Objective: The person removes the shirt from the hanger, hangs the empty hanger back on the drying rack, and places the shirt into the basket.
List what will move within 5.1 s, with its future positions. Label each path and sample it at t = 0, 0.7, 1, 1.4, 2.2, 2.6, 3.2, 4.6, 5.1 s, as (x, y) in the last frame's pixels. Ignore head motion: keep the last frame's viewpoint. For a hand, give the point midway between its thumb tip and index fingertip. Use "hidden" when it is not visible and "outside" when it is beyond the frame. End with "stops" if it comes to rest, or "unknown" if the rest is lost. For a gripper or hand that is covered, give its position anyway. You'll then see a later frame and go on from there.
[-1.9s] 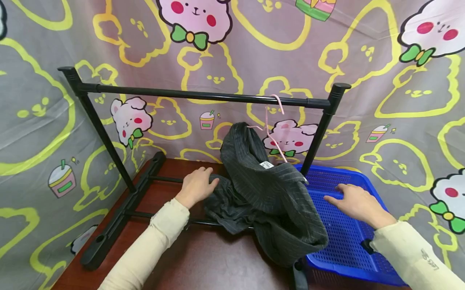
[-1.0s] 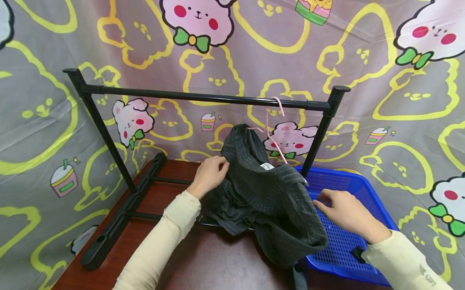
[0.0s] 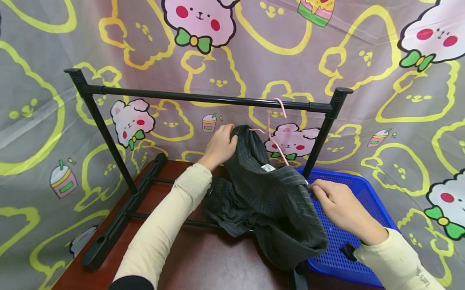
left hand: (235, 130) (244, 124) (244, 125) (243, 130) (240, 133) (243, 132) stops
right hand: (311, 191) (304, 192) (303, 194) (307, 190) (311, 192) (311, 192) (310, 191) (325, 200) (323, 194)

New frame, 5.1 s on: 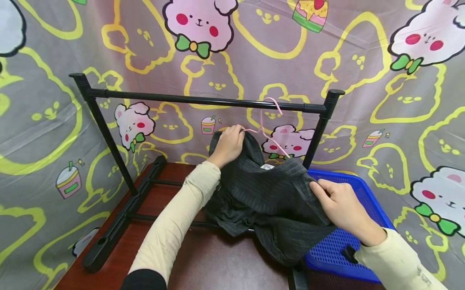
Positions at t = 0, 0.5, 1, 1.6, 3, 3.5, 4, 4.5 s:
dark gray ribbed shirt: (265, 197) (262, 195) (259, 192) (256, 189) (256, 202) stops
pink wire hanger: (263, 135) (258, 130) (253, 127) (248, 123) (244, 146) (242, 150) stops
left hand: (244, 132) (240, 128) (236, 126) (230, 125) (225, 148) (217, 151) (222, 155) (225, 155)
right hand: (319, 192) (315, 186) (310, 180) (305, 175) (305, 185) (310, 188) stops

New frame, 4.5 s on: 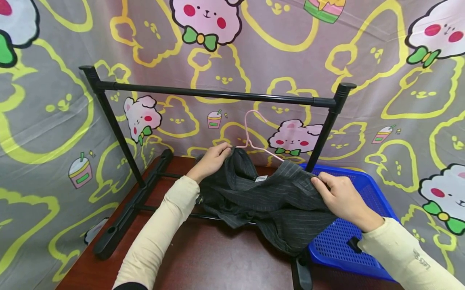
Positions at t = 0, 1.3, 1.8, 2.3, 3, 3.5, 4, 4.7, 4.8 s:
pink wire hanger: (248, 147) (244, 150) (244, 150) (239, 151) stops
left hand: (232, 150) (238, 151) (239, 151) (241, 150) (240, 148) (237, 145) (240, 146) stops
right hand: (319, 186) (315, 186) (313, 187) (305, 184) (292, 180) (298, 181) (293, 177) (287, 177) (286, 175)

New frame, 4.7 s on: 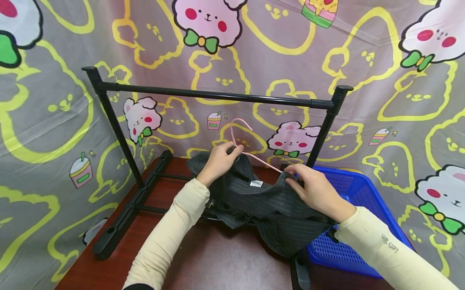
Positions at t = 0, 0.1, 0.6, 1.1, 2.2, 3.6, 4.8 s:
pink wire hanger: (238, 152) (237, 152) (236, 153) (235, 153) (228, 151) (223, 149) (218, 149)
left hand: (241, 149) (240, 149) (235, 152) (236, 152) (229, 149) (225, 147) (220, 145)
right hand: (286, 177) (285, 175) (288, 179) (285, 182) (292, 184) (298, 180) (302, 183)

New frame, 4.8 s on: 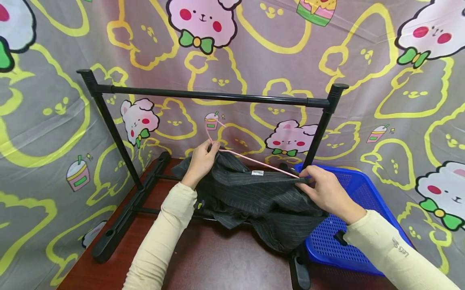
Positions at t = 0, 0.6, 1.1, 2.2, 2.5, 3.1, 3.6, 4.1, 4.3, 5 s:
right hand: (299, 183) (300, 186) (301, 189) (303, 190) (301, 187) (300, 188) (296, 195) (293, 201) (290, 198) (283, 205)

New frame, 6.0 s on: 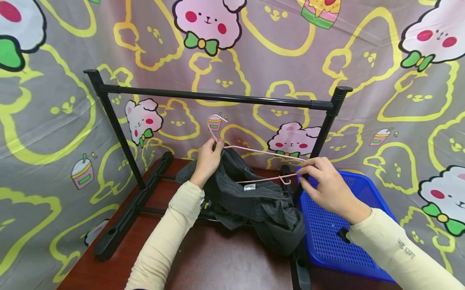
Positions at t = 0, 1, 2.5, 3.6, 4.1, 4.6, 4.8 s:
pink wire hanger: (221, 147) (232, 153) (241, 155) (249, 153) (251, 153) (254, 152) (255, 151)
left hand: (222, 143) (235, 149) (235, 154) (234, 157) (232, 160) (227, 161) (225, 161)
right hand: (299, 179) (294, 178) (308, 178) (315, 178) (318, 178) (321, 178) (323, 179)

